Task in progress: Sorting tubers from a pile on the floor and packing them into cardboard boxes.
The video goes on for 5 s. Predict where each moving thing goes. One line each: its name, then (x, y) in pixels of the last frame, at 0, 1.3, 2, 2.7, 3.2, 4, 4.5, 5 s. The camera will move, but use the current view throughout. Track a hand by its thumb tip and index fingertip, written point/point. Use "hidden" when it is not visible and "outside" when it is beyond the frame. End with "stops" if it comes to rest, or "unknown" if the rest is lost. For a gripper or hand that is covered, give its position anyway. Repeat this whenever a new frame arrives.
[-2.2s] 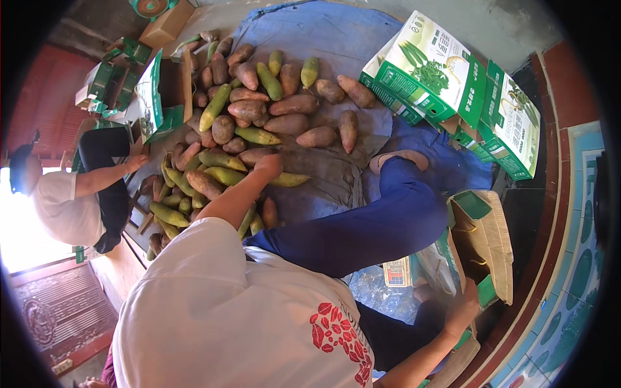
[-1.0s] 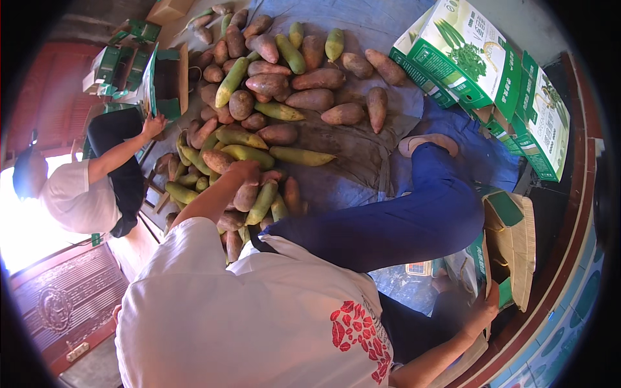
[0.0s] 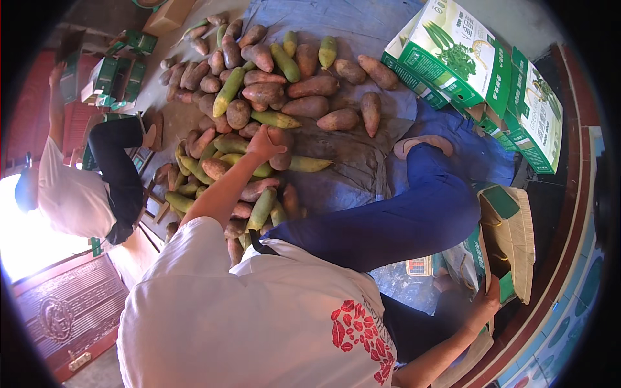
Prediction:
reddish-brown sweet potato: (278, 151) (369, 103) hidden hidden hidden hidden hidden hidden
brown sweet potato: hidden hidden hidden hidden hidden hidden (279, 141) (259, 131)
left hand: (283, 152)/(267, 127) (363, 114)/(336, 83) (486, 253)/(505, 233) (463, 169)/(474, 152) (290, 151)/(287, 135) (272, 143)/(267, 124) (284, 140)/(290, 124) (278, 135)/(274, 119)

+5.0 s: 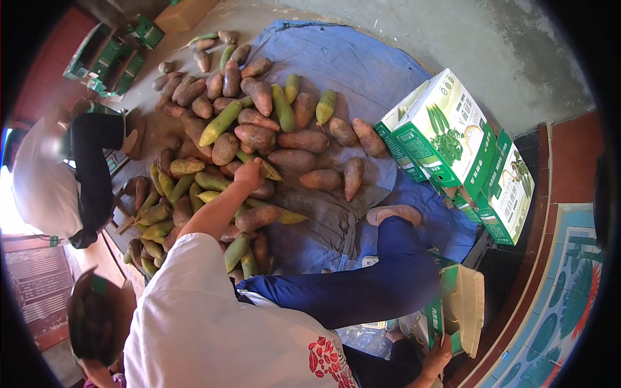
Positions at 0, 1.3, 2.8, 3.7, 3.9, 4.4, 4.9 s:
brown sweet potato: (239, 172) (452, 249) hidden hidden hidden hidden hidden
large brown sweet potato: hidden hidden hidden (210, 236) (217, 239) (218, 243) (241, 197)
left hand: (257, 180)/(256, 163) (451, 263)/(455, 220) (272, 214)/(275, 202) (249, 243)/(243, 223) (246, 230)/(235, 219) (235, 238)/(231, 226) (242, 187)/(231, 176)

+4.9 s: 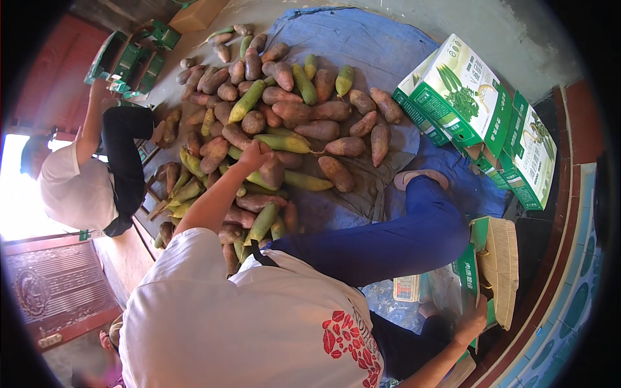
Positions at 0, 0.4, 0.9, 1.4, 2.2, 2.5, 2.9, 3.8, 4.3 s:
large brown sweet potato: (271, 168) (287, 166) (291, 166) (289, 166) (291, 170) (325, 140) (504, 202) hidden hidden
left hand: (272, 158)/(260, 150) (287, 164)/(275, 158) (292, 178)/(284, 160) (291, 181)/(283, 164) (290, 180)/(281, 170) (320, 152)/(305, 139) (465, 196)/(462, 147) (468, 269)/(471, 260) (333, 129)/(336, 118)
right hand: (473, 299)/(477, 297) (473, 299)/(477, 297) (472, 300)/(477, 297) (470, 300)/(476, 296) (470, 299)/(474, 296) (465, 301)/(471, 295) (463, 303)/(467, 296) (456, 305)/(459, 299) (466, 304)/(472, 295)

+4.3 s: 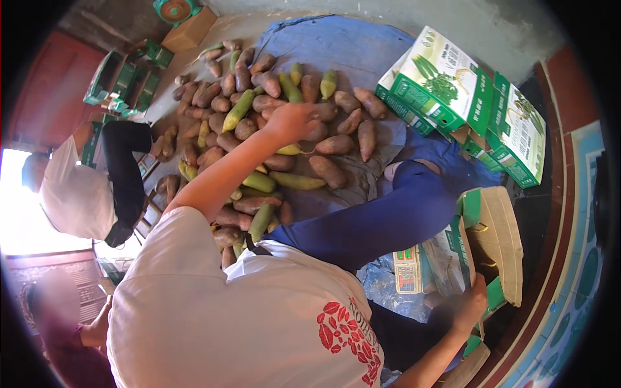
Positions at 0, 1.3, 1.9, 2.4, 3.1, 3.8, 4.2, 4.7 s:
long green radish: (261, 221) (254, 224) (267, 167) (272, 164) (360, 112) (488, 261) hidden hidden
left hand: (316, 124)/(318, 114) (263, 226)/(274, 207) (275, 174)/(263, 159) (276, 179)/(270, 163) (320, 116)/(307, 101) (483, 248)/(493, 218) (379, 131)/(382, 118) (259, 196)/(258, 191)

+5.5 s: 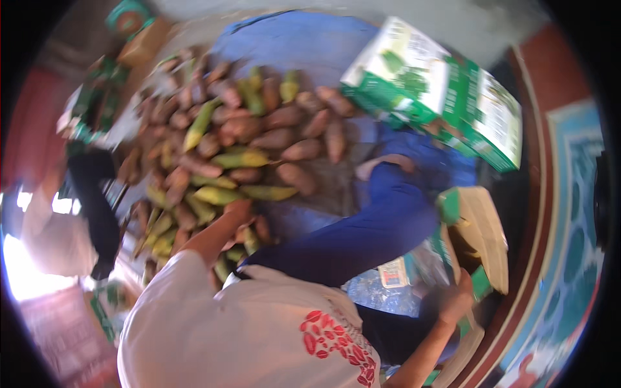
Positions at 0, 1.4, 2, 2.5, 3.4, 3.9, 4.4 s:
tapered green radish: (219, 196) hidden (257, 167) (262, 174) (256, 179) stops
left hand: (250, 215)/(246, 207) (251, 150)/(247, 149) (251, 156)/(250, 153) (256, 160)/(255, 168) (245, 186)/(238, 170) (247, 181)/(237, 175) (252, 180)/(243, 176)
right hand: (454, 282)/(461, 266) (440, 275)/(449, 268) (452, 287)/(460, 284) (457, 282)/(463, 279) (456, 284)/(461, 281) (457, 285)/(464, 284) (457, 287)/(463, 288)

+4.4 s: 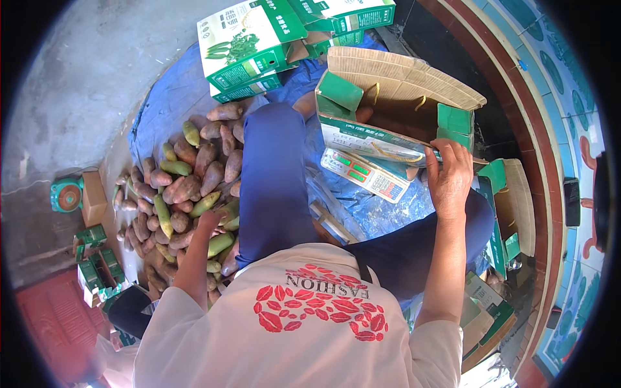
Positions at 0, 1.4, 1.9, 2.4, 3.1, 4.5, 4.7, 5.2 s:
tapered green radish: (227, 210) (374, 119) stops
left hand: (225, 213)/(220, 216) (349, 84)/(345, 69) (220, 177)/(216, 178) (221, 224)/(219, 224) (257, 239)/(255, 236) unknown
right hand: (429, 150)/(436, 144) (431, 148)/(435, 144) (420, 140)/(424, 133) (424, 138)/(428, 132) (428, 136)/(432, 129) (403, 147)/(407, 134) (405, 149)/(412, 140) (403, 148)/(412, 132)

